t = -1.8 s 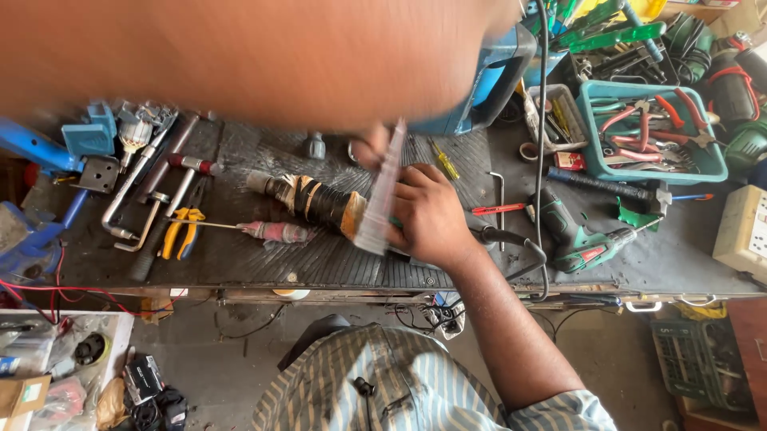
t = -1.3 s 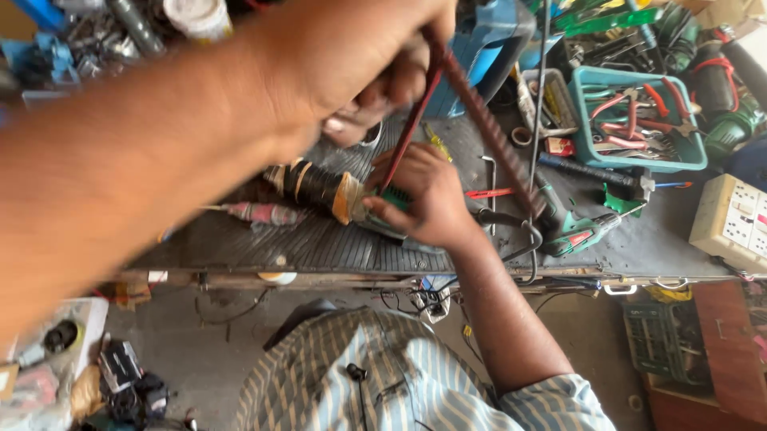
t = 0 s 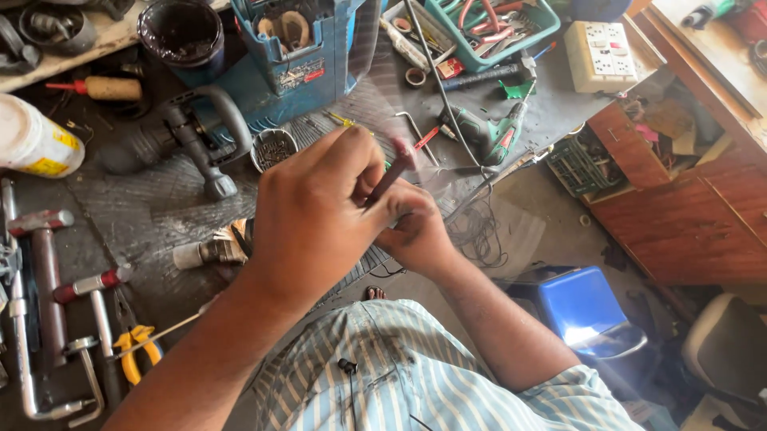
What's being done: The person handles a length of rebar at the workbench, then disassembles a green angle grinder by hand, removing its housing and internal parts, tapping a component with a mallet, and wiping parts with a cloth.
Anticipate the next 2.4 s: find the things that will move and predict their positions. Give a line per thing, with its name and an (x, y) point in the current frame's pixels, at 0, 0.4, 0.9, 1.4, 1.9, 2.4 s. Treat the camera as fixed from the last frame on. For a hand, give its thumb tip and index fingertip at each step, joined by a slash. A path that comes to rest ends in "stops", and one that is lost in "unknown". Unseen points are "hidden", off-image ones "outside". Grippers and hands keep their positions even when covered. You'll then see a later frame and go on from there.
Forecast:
red rebar T-handle wrench: (401, 162) (411, 158) (412, 173) (552, 104) (527, 181) (499, 168)
green power tool with taped barrel: (240, 243) (238, 237) (354, 208) (354, 208) (354, 208) (357, 197)
left hand: (393, 188)/(360, 175) (400, 200)/(397, 173) (352, 244)/(341, 220) (339, 221)/(331, 221) (323, 152)/(323, 145) (436, 212)/(427, 197)
right hand: (366, 228)/(367, 212) (375, 224)/(361, 216) (360, 229)/(345, 205) (456, 200)/(439, 165) (441, 209)/(434, 192) (480, 218)/(482, 180)

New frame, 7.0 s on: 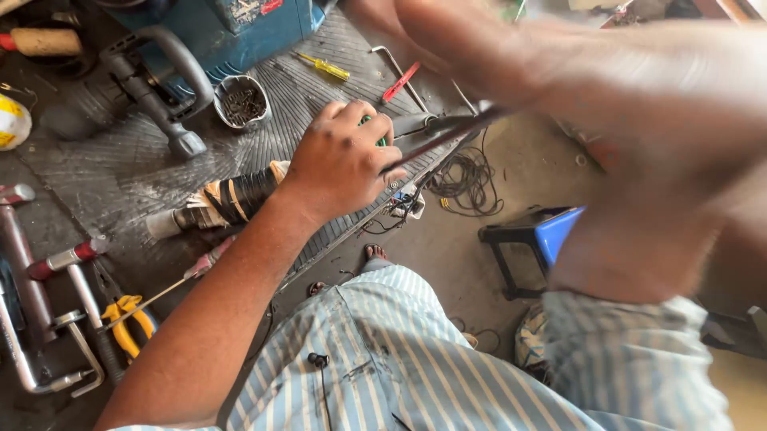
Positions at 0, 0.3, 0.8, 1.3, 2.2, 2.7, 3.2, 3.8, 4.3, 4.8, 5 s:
red rebar T-handle wrench: (479, 120) (452, 119) outside (461, 87) (415, 68) (383, 40) (475, 76) (460, 6) (542, 26) outside (511, 43)
green power tool with taped barrel: (330, 168) (330, 161) (337, 146) (338, 157) (335, 155) (266, 169) (320, 157) (340, 142) (341, 145) (342, 144) (332, 146)
left hand: (401, 178)/(389, 159) (405, 179)/(385, 156) (401, 157)/(385, 136) (401, 162)/(383, 147) (445, 152)/(421, 129) (433, 142)/(415, 136) (434, 141)/(407, 134) (436, 151)/(407, 133) (433, 148)/(408, 140) (419, 139)/(405, 138) (428, 152)/(418, 133)
right hand: (458, 161)/(446, 50) (489, 42)/outside (446, 168)/(408, 18) (424, 64)/(348, 38) (471, 89)/outside (406, 193)/outside (476, 169)/(376, 31) outside outside/(522, 25) (577, 40)/(477, 57) outside/(490, 77)

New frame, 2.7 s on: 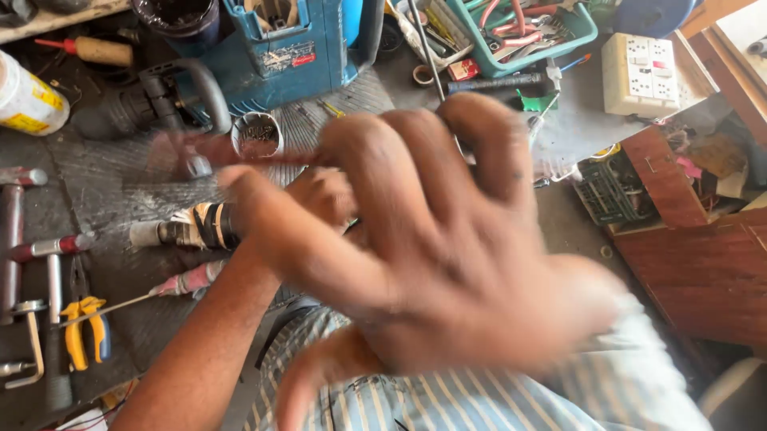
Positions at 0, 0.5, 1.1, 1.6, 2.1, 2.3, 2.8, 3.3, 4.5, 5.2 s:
red rebar T-handle wrench: (306, 158) (390, 217) (407, 134) (490, 172) (474, 139) (451, 183) (448, 129) (454, 85) (437, 99) (430, 130)
green power tool with taped barrel: (222, 225) (285, 221) (311, 209) (312, 212) (316, 210) (302, 211) (304, 208) (308, 204) (316, 210) (322, 214)
left hand: (399, 234)/(388, 221) (403, 232)/(382, 216) (404, 243)/(383, 214) (401, 238)/(383, 221) (392, 224)/(382, 218) (396, 241)/(392, 218) (399, 235)/(374, 221) (393, 215)/(382, 209) (393, 224)/(381, 213) (269, 241)/(298, 35)
right hand: (311, 310)/(306, 118) (363, 321)/(297, 150) (583, 39)/(415, 43) (537, 34)/(464, 168) (523, 196)/(427, 180) (484, 86)/(423, 212) (541, 124)/(418, 162) (516, 115)/(423, 142) (532, 107)/(429, 165) (586, 149)/(462, 162)

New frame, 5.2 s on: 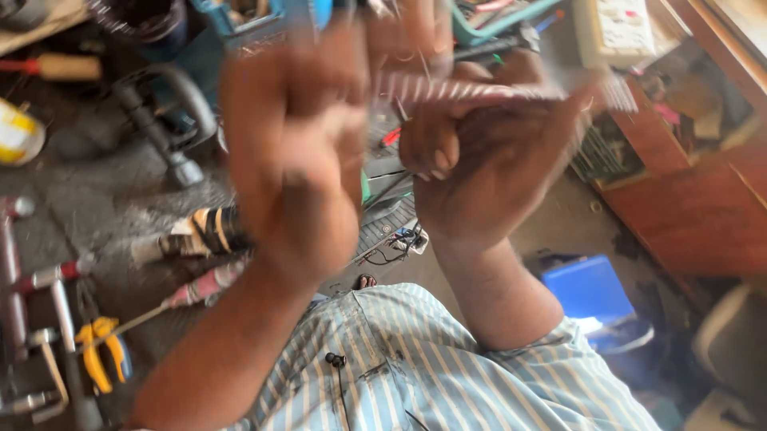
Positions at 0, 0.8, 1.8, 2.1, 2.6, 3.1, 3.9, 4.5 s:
red rebar T-handle wrench: (443, 91) (447, 125) (456, 83) (452, 130) (522, 45) (490, 68) (446, 101) (456, 108)
left hand: (312, 215)/(305, 9) (423, 174)/(356, 115) (483, 177)/(381, 154) (513, 136)/(391, 120) (463, 128)/(360, 90) (483, 146)/(364, 89) (545, 79)/(385, 34) (327, 128)/(373, 69)
right hand: (591, 92)/(469, 123) (490, 132)/(451, 118) (447, 112)/(442, 100) (410, 168)/(404, 126) (387, 157)/(394, 99) (391, 145)/(401, 91) (398, 166)/(398, 131) (414, 147)/(414, 135)

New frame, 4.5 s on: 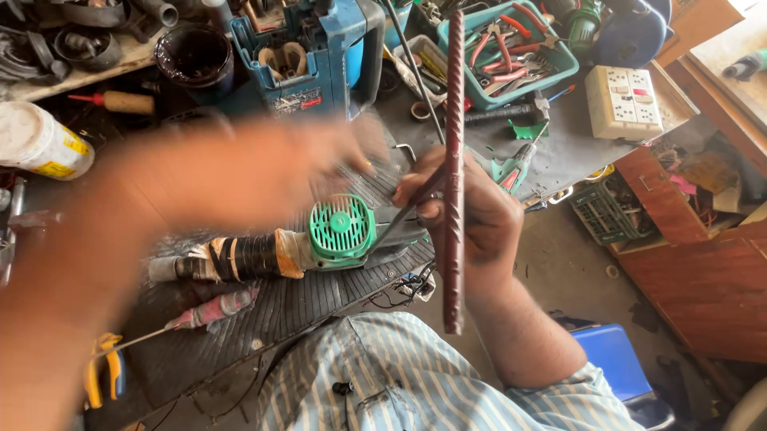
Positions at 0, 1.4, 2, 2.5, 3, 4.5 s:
red rebar T-handle wrench: (454, 174) (182, 153) (12, 243) outside (168, 243) (187, 264)
green power tool with taped barrel: (330, 239) (330, 239) (330, 239) (318, 237) (331, 257) (335, 263)
left hand: (340, 179)/(386, 132) (171, 239)/(183, 206) (98, 307)/(97, 282) (62, 263)/(39, 251) (227, 232)/(209, 208) (226, 249)/(213, 226)
right hand: (414, 204)/(416, 193) (366, 258)/(373, 252) (233, 208)/(221, 177) (327, 260)/(350, 204) (345, 302)/(362, 230) (347, 318)/(361, 247)

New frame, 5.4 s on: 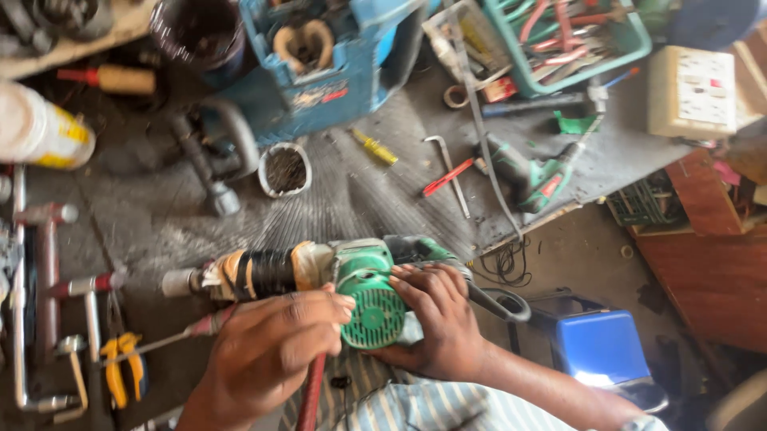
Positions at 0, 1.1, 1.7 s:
red rebar T-handle wrench: (314, 377) (153, 183) (293, 108)
green power tool with taped barrel: (357, 278) (354, 248) (356, 245)
left hand: (330, 332)/(325, 326) (388, 279)/(356, 221) (388, 279)/(352, 227)
right hand: (372, 347)/(395, 277) (196, 166)/(248, 153) (253, 123)/outside

